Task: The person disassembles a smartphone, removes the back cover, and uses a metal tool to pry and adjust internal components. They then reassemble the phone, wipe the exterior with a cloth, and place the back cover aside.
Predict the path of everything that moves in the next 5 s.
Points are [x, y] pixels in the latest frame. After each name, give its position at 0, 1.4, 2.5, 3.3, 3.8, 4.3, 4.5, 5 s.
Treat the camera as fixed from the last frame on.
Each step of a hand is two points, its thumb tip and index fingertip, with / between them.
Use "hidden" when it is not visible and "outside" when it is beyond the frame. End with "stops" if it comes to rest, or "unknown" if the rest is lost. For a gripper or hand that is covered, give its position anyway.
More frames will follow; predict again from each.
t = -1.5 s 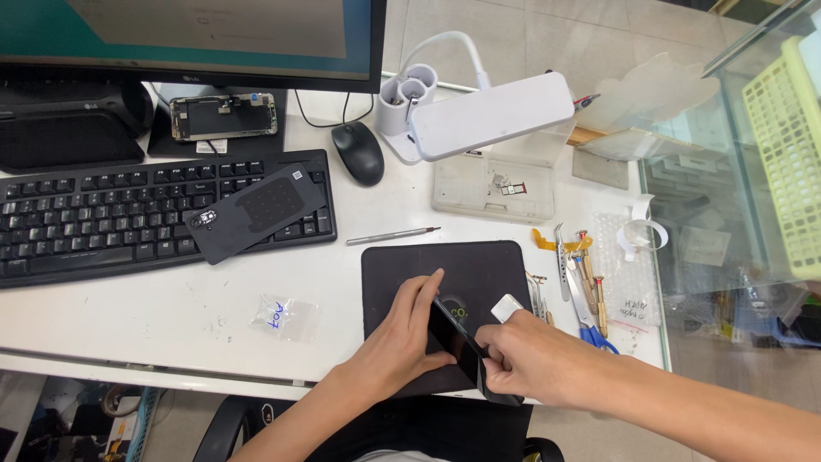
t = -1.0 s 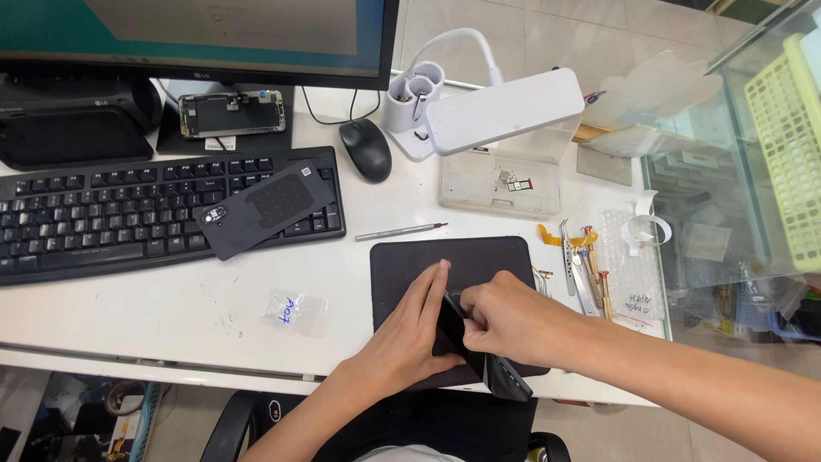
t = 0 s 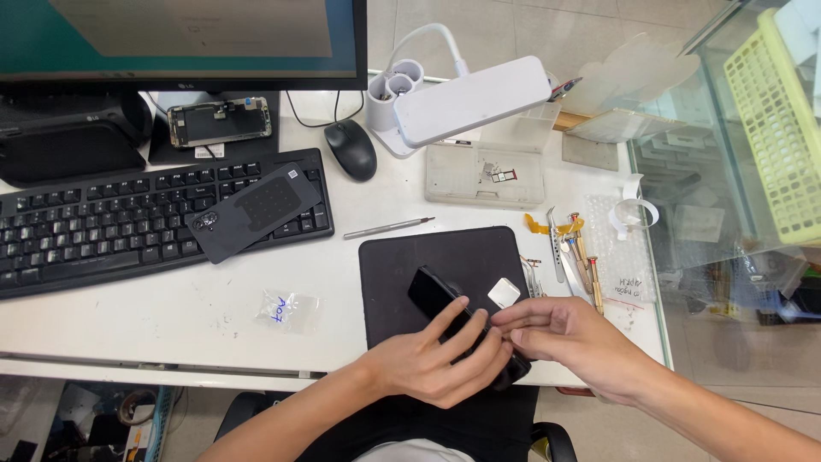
black smartphone body: [467, 326] [475, 319] [468, 301] [453, 297] [457, 294] stops
black plastic phone midframe: [470, 326] [482, 320] [474, 301] [459, 297] [461, 294] stops
left hand: [495, 365]/[509, 340] [476, 362]/[473, 299] [481, 388]/[506, 378] [450, 343]/[443, 263] [464, 326]/[448, 252] [467, 331]/[452, 251] [469, 332]/[455, 253] [468, 331]/[458, 254]
right hand: [514, 332]/[493, 322] [494, 359]/[489, 310] [488, 351]/[461, 343] [455, 371]/[465, 289] [461, 359]/[463, 281] [464, 358]/[459, 282] stops

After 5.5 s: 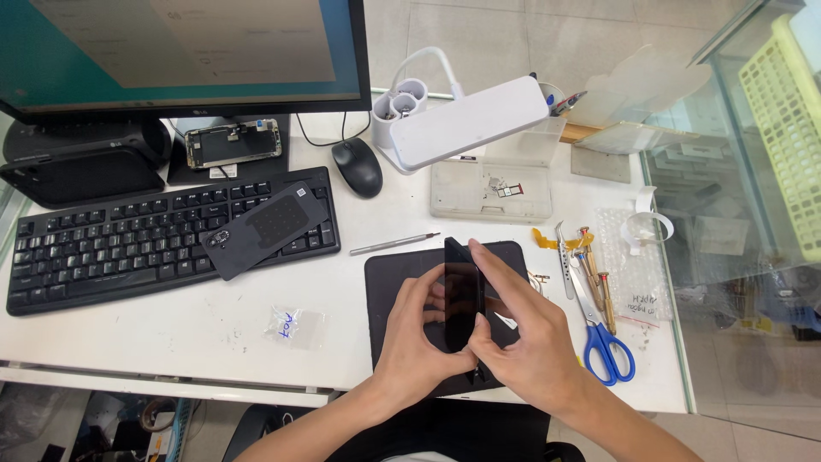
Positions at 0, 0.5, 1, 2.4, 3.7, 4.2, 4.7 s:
black smartphone body: [462, 305] [458, 307] [457, 306] [460, 321] [483, 360] [483, 375] [446, 326]
black plastic phone midframe: [477, 305] [476, 306] [474, 306] [478, 308] [494, 348] [495, 371] [451, 325]
left hand: [476, 352]/[445, 266] [475, 355]/[444, 270] [477, 352]/[443, 269] [470, 360]/[449, 278] [456, 374]/[480, 323] [451, 386]/[485, 341] [452, 377]/[439, 277]
right hand: [476, 320]/[478, 249] [478, 317]/[475, 250] [478, 302]/[471, 250] [501, 320]/[469, 263] [517, 349]/[500, 334] [520, 361]/[490, 357] [459, 287]/[452, 312]

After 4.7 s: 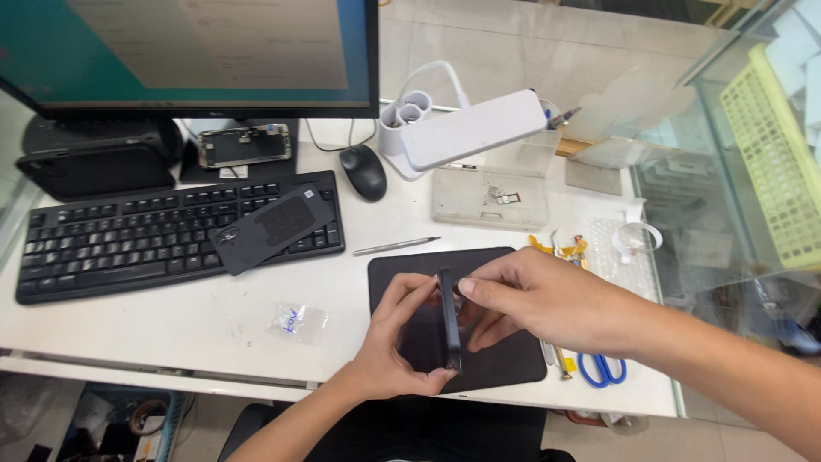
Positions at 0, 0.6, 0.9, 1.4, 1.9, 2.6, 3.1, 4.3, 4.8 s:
black smartphone body: [448, 323] [437, 336] [437, 344] [428, 367] [426, 341] [433, 344] [426, 347] stops
black plastic phone midframe: [452, 323] [440, 336] [441, 344] [426, 366] [425, 339] [433, 334] [439, 309] [432, 312] [430, 310]
left hand: [451, 374]/[441, 277] [433, 371]/[448, 304] [426, 366]/[454, 315] [392, 333]/[458, 380] [389, 297]/[406, 294] [416, 394]/[411, 324] [401, 341]/[398, 302] [400, 336]/[402, 324] [398, 333]/[400, 319]
right hand: [460, 285]/[452, 311] [444, 415]/[464, 288] [439, 420]/[473, 290] [504, 392]/[450, 300] [472, 374]/[446, 287] [470, 391]/[464, 307] [514, 321]/[522, 294] [481, 347]/[462, 327] [490, 350]/[477, 326]

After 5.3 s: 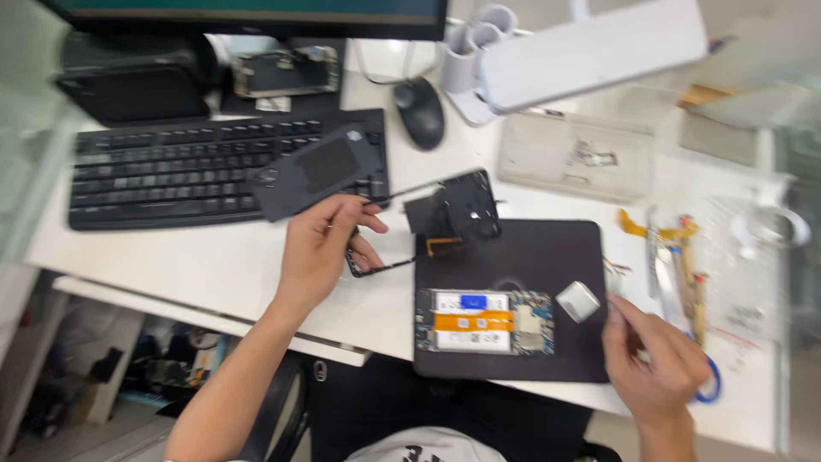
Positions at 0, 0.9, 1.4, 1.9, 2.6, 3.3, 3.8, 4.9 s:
black smartphone body: [485, 322] [496, 326] [493, 325] [499, 326] [505, 323] [519, 325] [526, 333] [524, 334]
black plastic phone midframe: [421, 223] [180, 169] [197, 164] stops
left hand: [353, 204]/[376, 211] [137, 171]/[126, 178] [410, 304]/[403, 266] [486, 361]/[504, 291] [486, 361]/[496, 289] [485, 338]/[512, 307] [511, 344]/[504, 323] [525, 345]/[520, 327]
right hand: [620, 309]/[617, 295] [537, 371]/[543, 319] [534, 355]/[534, 342] [534, 358]/[538, 345] [549, 375]/[550, 355] [630, 319]/[634, 303] [628, 317]/[641, 298] [565, 363]/[574, 344]

